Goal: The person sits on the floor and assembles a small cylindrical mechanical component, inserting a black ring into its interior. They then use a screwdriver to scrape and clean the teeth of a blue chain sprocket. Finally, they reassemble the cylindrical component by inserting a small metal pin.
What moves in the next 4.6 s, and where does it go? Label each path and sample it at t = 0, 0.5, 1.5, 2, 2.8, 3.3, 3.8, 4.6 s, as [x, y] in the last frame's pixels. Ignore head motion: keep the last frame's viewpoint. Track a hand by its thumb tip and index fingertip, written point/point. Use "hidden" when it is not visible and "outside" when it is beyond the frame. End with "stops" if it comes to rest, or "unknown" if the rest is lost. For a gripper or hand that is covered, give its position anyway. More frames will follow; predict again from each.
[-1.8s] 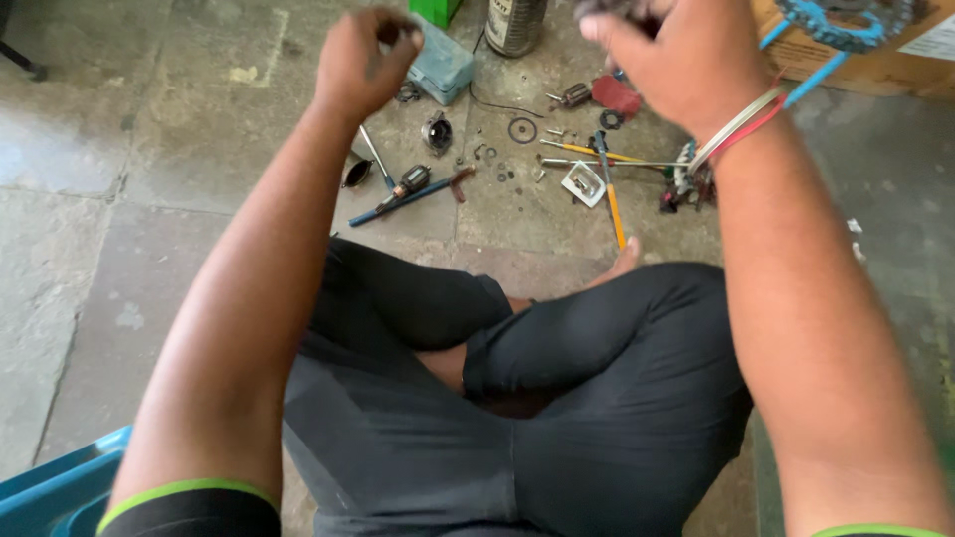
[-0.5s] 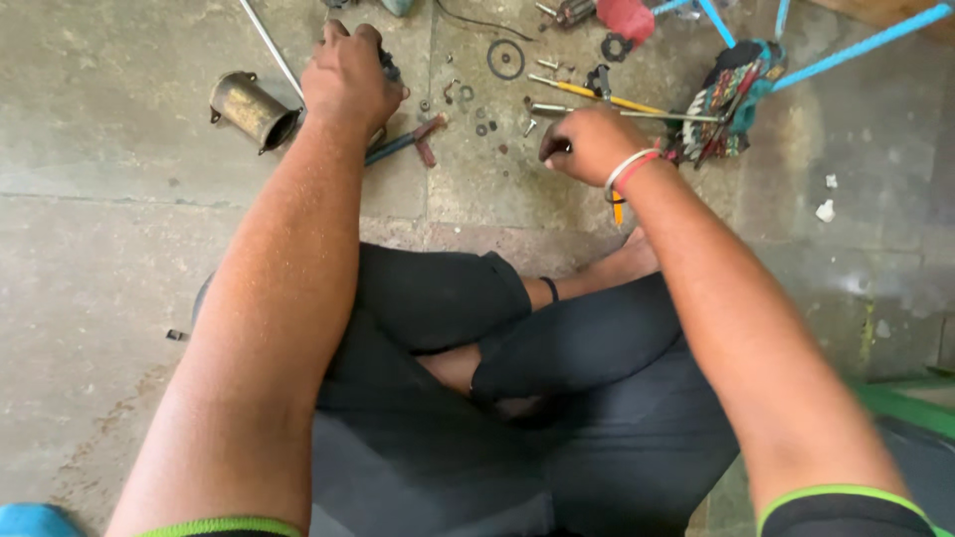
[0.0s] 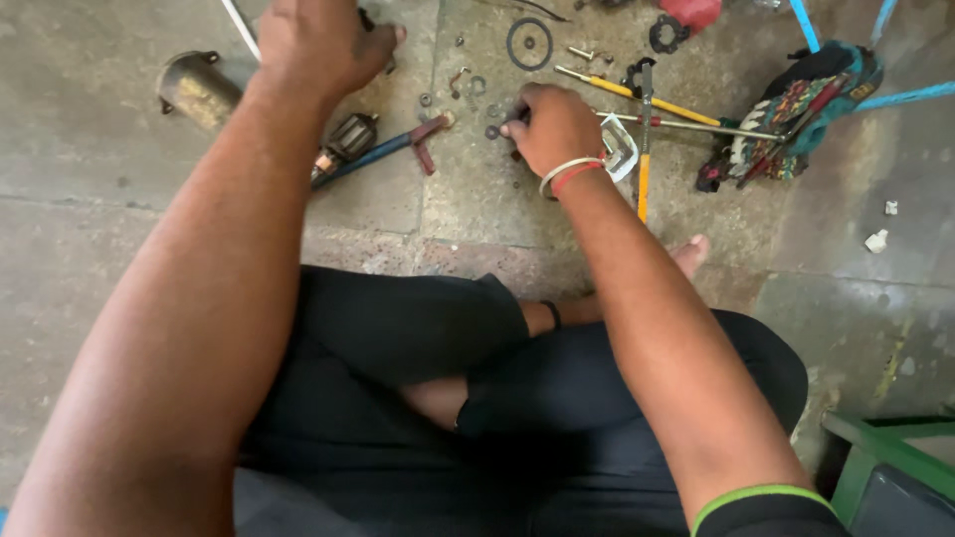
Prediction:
small cylindrical metal motor housing: [418, 60] [492, 35] [613, 244] [621, 268] [612, 271] [623, 278] [609, 285] [603, 283]
small thin metal pin: hidden [567, 65] [746, 226] [660, 246] [721, 266] hidden hidden hidden
right hand: [487, 116]/[506, 97] [537, 74]/[540, 48] [767, 238]/[773, 217] [671, 250]/[699, 233] [733, 259]/[755, 245] [690, 312]/[716, 300] [664, 324]/[668, 312] [717, 317]/[724, 296]

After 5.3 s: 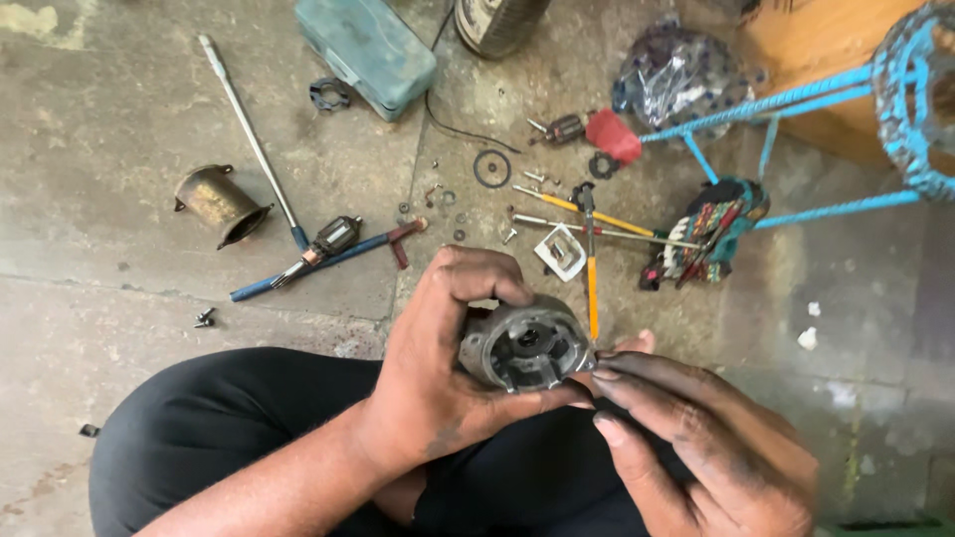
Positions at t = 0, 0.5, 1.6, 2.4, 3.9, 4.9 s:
left hand: [576, 397]/[514, 290] [583, 390]/[492, 286] [583, 394]/[545, 300] stops
right hand: [605, 412]/[612, 371] [576, 416]/[586, 363] [547, 424]/[577, 341] [530, 432]/[569, 342] [578, 403]/[578, 346] [586, 383]/[572, 342]

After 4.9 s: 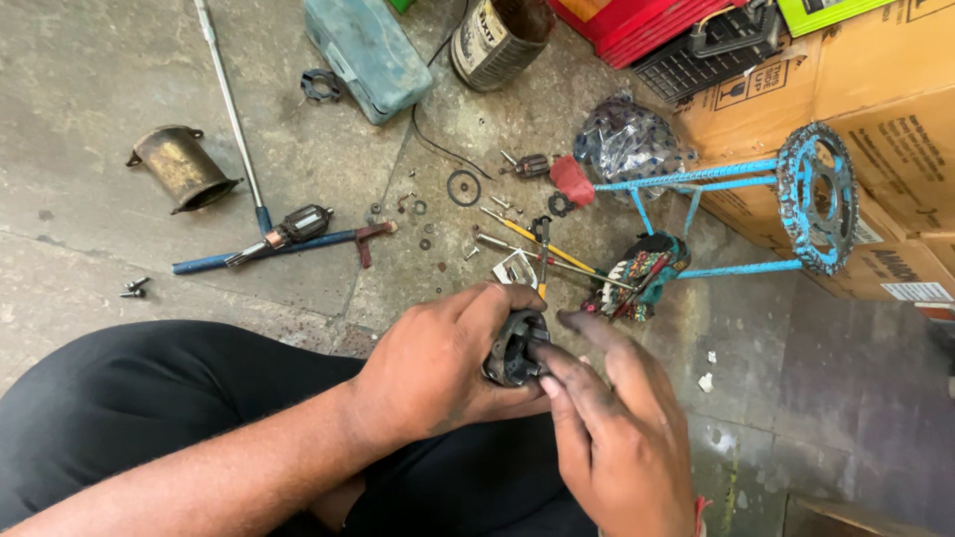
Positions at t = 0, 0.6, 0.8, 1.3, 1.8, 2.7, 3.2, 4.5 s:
small cylindrical metal motor housing: [516, 348] [519, 372] [520, 374] [517, 374] [517, 382] [523, 363] [524, 367] [529, 370]
left hand: [548, 397]/[528, 304] [540, 413]/[538, 329] [538, 412]/[538, 333] [532, 408]/[536, 331] [531, 417]/[541, 339] [550, 399]/[540, 313] [535, 401]/[542, 321] [538, 408]/[548, 325]
right hand: [552, 383]/[545, 344] [553, 416]/[550, 373] [554, 430]/[546, 373] [541, 432]/[544, 377] [536, 441]/[541, 386] [570, 396]/[557, 367] [554, 406]/[538, 371] [547, 410]/[544, 368]

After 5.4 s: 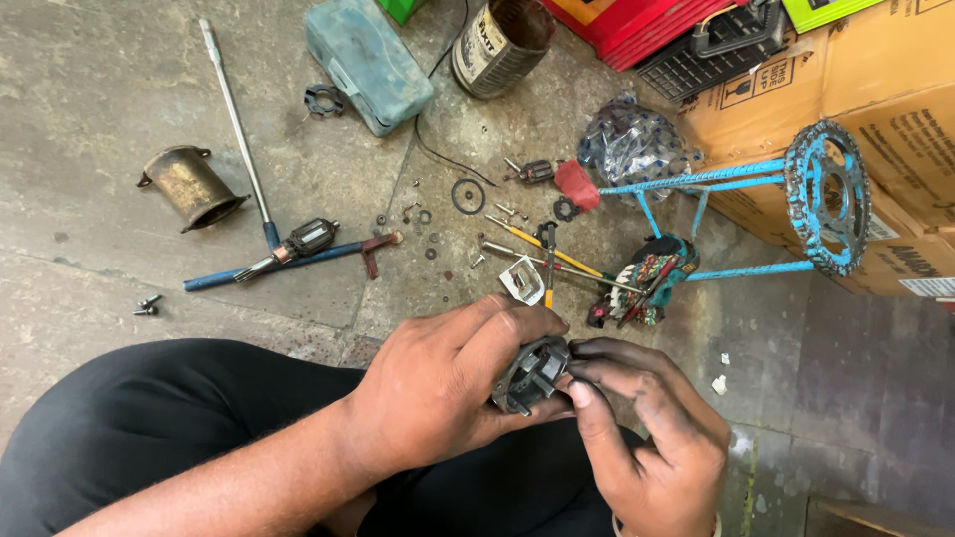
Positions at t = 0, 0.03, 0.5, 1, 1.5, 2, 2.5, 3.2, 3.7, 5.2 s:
small cylindrical metal motor housing: [531, 374] [531, 374] [531, 374] [532, 371] [532, 371] [532, 373] [533, 376] [533, 373] [537, 368] [524, 339]
left hand: [558, 410]/[549, 329] [558, 410]/[549, 329] [560, 411]/[547, 328] [556, 414]/[547, 320] [555, 415]/[549, 321] [554, 415]/[551, 321] [547, 418]/[552, 326] [559, 414]/[548, 328] [566, 420]/[555, 312] [529, 367]/[534, 319]
right hand: [578, 383]/[587, 365] [579, 383]/[588, 364] [578, 382]/[587, 366] [568, 399]/[563, 365] [560, 400]/[559, 358] [555, 398]/[554, 359] [555, 410]/[550, 371] [583, 386]/[586, 365] [591, 379]/[609, 347] [576, 359]/[587, 323]

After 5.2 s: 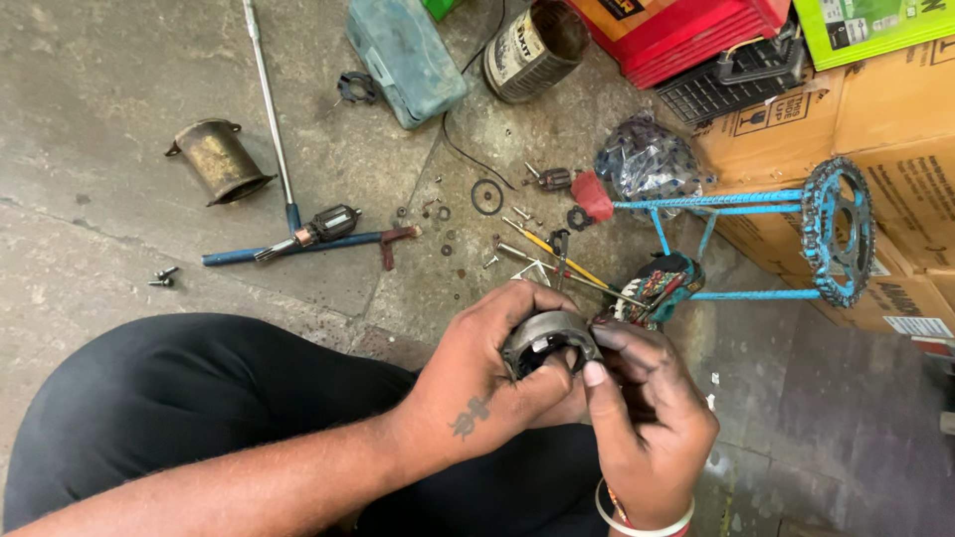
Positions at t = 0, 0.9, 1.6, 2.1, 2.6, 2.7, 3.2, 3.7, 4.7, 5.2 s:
small cylindrical metal motor housing: [549, 343] [547, 342] [528, 324] [524, 327] [530, 332] [530, 331] [535, 335] [533, 331] [522, 328] [502, 314]
left hand: [556, 371]/[564, 324] [555, 371]/[560, 313] [531, 353]/[529, 294] [534, 355]/[533, 297] [540, 357]/[540, 298] [539, 357]/[539, 298] [537, 363]/[546, 300] [531, 355]/[541, 301] [516, 350]/[524, 295] [500, 337]/[506, 297]
right hand: [595, 367]/[609, 332] [577, 356]/[588, 320] [550, 327]/[548, 297] [552, 337]/[551, 304] [552, 333]/[556, 305] [552, 333]/[556, 303] [552, 334]/[559, 308] [551, 336]/[558, 315] [547, 331]/[557, 304] [512, 318]/[527, 311]

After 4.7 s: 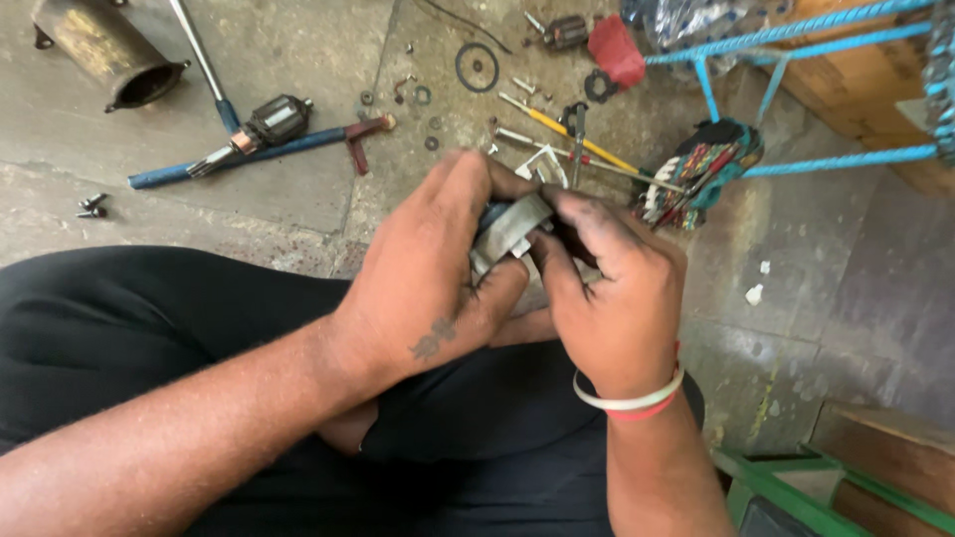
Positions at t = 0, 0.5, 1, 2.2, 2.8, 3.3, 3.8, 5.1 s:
small cylindrical metal motor housing: [510, 233] [491, 219] [487, 187] [525, 211] [530, 188] [424, 234] hidden [391, 258]
orange-handled flat scraping tool: [577, 152] [577, 152] [577, 152] [577, 152] [577, 152] hidden hidden [714, 98]
small thin metal pin: hidden hidden hidden hidden hidden [572, 140] hidden [424, 133]
left hand: [502, 261]/[507, 189] [483, 246]/[484, 193] [488, 218]/[488, 171] [501, 254]/[540, 147] [502, 232]/[513, 125] [429, 237]/[412, 211] [454, 228]/[459, 201] [465, 32]/[471, 32]
right hand: [547, 233]/[557, 196] [503, 220]/[520, 210] [535, 214]/[532, 170] [533, 171]/[491, 161] [543, 155]/[501, 154] [575, 168]/[558, 113] [553, 176]/[541, 126] [719, 117]/[709, 122]

